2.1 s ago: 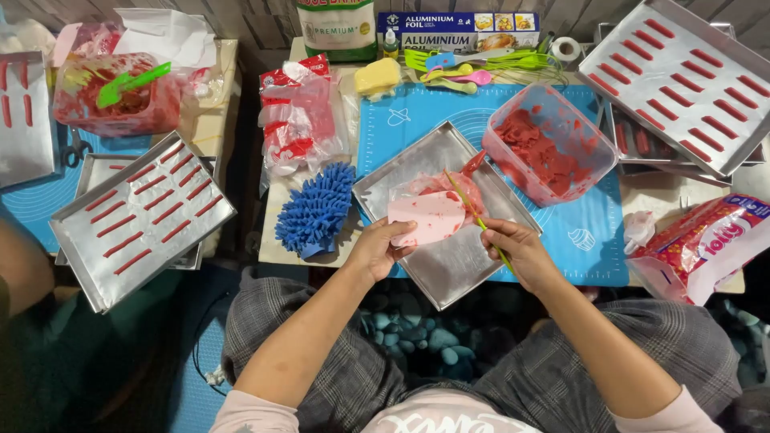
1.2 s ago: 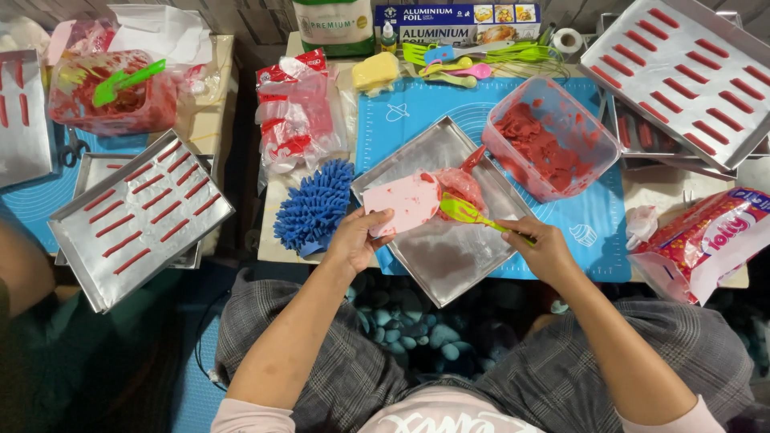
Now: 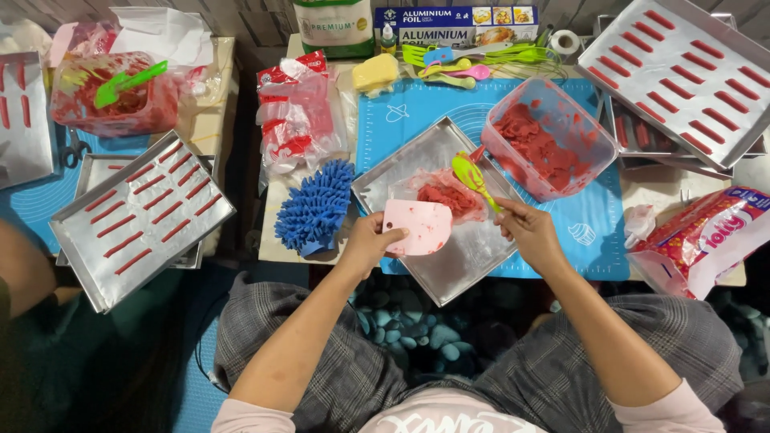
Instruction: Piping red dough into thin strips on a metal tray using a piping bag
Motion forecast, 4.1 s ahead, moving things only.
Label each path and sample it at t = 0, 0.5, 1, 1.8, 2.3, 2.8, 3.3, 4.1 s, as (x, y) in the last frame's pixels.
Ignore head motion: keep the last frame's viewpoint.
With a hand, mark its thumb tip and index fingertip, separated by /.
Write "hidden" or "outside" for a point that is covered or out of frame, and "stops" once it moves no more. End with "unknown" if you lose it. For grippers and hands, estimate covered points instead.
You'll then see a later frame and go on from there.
pink plastic dough scraper: (417, 227) (422, 217) (422, 215) (411, 202) (437, 212) (409, 199) (524, 112) (521, 107)
lime green spatula: (486, 195) (471, 213) (501, 205) (477, 211) (476, 218) (506, 206) (600, 159) (635, 154)
left hand: (406, 233)/(401, 224) (412, 223)/(408, 215) (410, 221)/(413, 226) (393, 212)/(402, 214) (422, 215)/(433, 213) (413, 194)/(414, 192) (507, 119)/(500, 105) (445, 152)/(444, 140)
right hand: (503, 218)/(497, 201) (485, 233)/(479, 218) (516, 226)/(510, 209) (498, 219)/(488, 214) (498, 225)/(484, 221) (531, 218)/(519, 210) (626, 168)/(614, 161) (592, 148)/(588, 137)

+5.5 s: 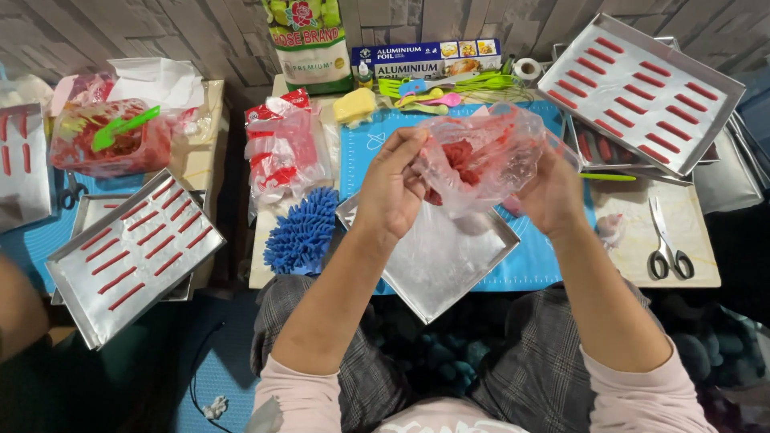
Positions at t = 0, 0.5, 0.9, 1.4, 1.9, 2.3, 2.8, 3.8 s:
piping bag of red dough: (474, 162) (447, 174) (421, 208) (420, 221) (404, 204) (408, 194) (426, 200) (409, 216)
left hand: (419, 134)/(416, 136) (375, 143)/(375, 152) (400, 187)/(449, 209) (399, 185)/(396, 184) (380, 180)/(374, 179) (344, 173)/(349, 172) (386, 179)/(377, 174) (439, 233)/(382, 211)
right hand: (544, 143)/(526, 141) (465, 162)/(468, 156) (456, 208)/(462, 198) (430, 220)/(431, 210) (480, 196)/(460, 212) (492, 199)/(492, 209) (507, 193)/(506, 203) (490, 139)/(474, 110)

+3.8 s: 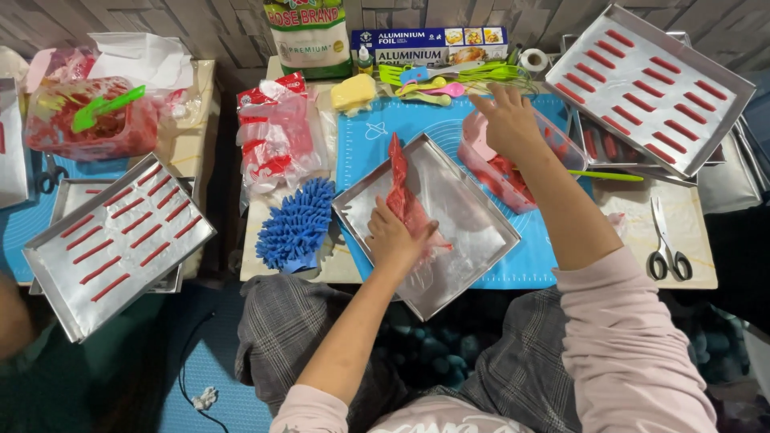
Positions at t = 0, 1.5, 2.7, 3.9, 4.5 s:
pink plastic dough scraper: (484, 141) (379, 238) (377, 208) (388, 233) (389, 212)
left hand: (437, 223)/(379, 200) (411, 245)/(412, 251) (413, 253)/(412, 262) (427, 246)/(430, 262) (425, 250)/(428, 265)
right hand: (489, 126)/(474, 96) (419, 232)/(413, 230) (419, 213)/(415, 211) (427, 229)/(427, 229) (429, 215)/(423, 212)

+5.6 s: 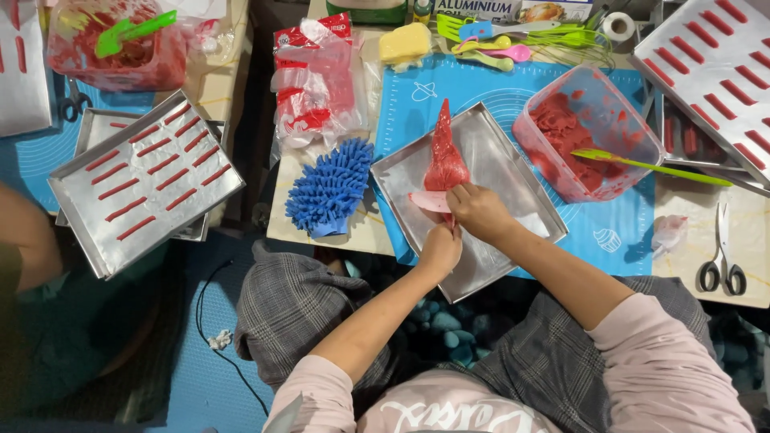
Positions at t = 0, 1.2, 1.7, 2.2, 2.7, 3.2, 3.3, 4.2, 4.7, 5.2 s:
pink plastic dough scraper: (432, 201) (439, 202) (439, 179) (464, 115) (477, 106) (497, 128) (490, 147) (462, 186) (440, 224) (435, 228)
piping bag of red dough: (445, 168) (454, 164) (453, 158) (456, 167) (483, 161) (450, 167) (450, 167) (452, 165) (448, 173) (451, 176)
left hand: (458, 227)/(456, 242) (456, 222)/(461, 233) (459, 227)/(455, 237) (481, 215)/(444, 199) (469, 211)/(461, 209) (431, 184)/(446, 204) (425, 182)/(459, 204) (453, 230)/(463, 241) (451, 234)/(463, 247) (454, 240)/(461, 243)
right hand: (457, 197)/(455, 200) (466, 204)/(463, 205) (467, 181)/(463, 182) (458, 133)/(466, 128) (468, 123)/(479, 114) (491, 153)/(501, 153) (482, 168)/(497, 158) (477, 205)/(480, 193) (458, 231)/(455, 226) (459, 231)/(458, 229)

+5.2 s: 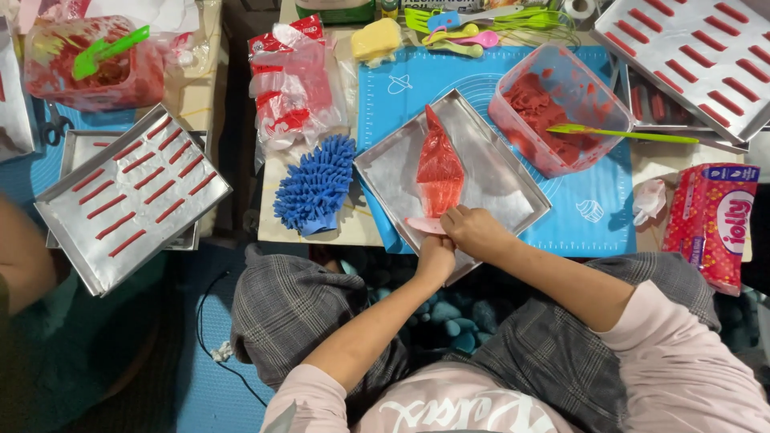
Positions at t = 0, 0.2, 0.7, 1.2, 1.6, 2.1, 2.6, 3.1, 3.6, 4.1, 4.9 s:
pink plastic dough scraper: (427, 225) (431, 218) (435, 192) (435, 199) (436, 198) (434, 197) (437, 191) (438, 182) (431, 210) (428, 198) (432, 212)
piping bag of red dough: (439, 172) (440, 173) (443, 167) (444, 160) (445, 161) (445, 169) (447, 166) (448, 162) (449, 169) (449, 170) (457, 165)
left hand: (447, 236)/(455, 238) (448, 234)/(454, 251) (453, 243)/(457, 263) (428, 210)/(445, 215) (447, 209)/(460, 216) (455, 228)/(453, 241) (463, 233)/(458, 245) (463, 232)/(458, 247) (454, 233)/(450, 244) (454, 235)/(452, 248) (448, 228)/(448, 240)
right hand: (451, 226)/(450, 224) (457, 216)/(455, 216) (463, 194)/(457, 192) (459, 202)/(460, 200) (462, 200)/(461, 200) (459, 193)/(459, 199) (462, 185)/(460, 189) (464, 183)/(459, 180) (459, 212)/(455, 213) (456, 196)/(453, 199) (449, 225)/(448, 213)

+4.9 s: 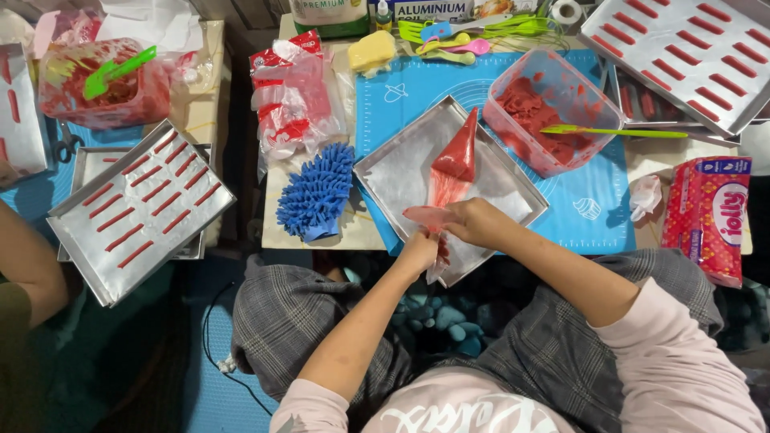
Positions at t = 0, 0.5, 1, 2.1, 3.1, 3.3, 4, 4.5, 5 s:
pink plastic dough scraper: (431, 216) (429, 207) (435, 188) (563, 91) (585, 83) stops
crumpled white tissue: (645, 196) (645, 196) (645, 196) (645, 196) (645, 196) (653, 191) (489, 171) (437, 200) (426, 213)
left hand: (446, 232)/(447, 244) (446, 239)/(443, 241) (456, 251)/(451, 255) (369, 173)/(424, 171) (332, 199)/(313, 187) (334, 194)/(322, 185) (406, 177)/(475, 188) (395, 168)/(449, 174) (393, 170)/(440, 178)
right hand: (447, 228)/(446, 217) (456, 209)/(451, 206) (461, 194)/(458, 191) (593, 75)/(587, 57) (730, 147)/(737, 153) (657, 180)/(667, 188) (485, 184)/(488, 163) (442, 208)/(437, 204) (432, 229)/(433, 222)

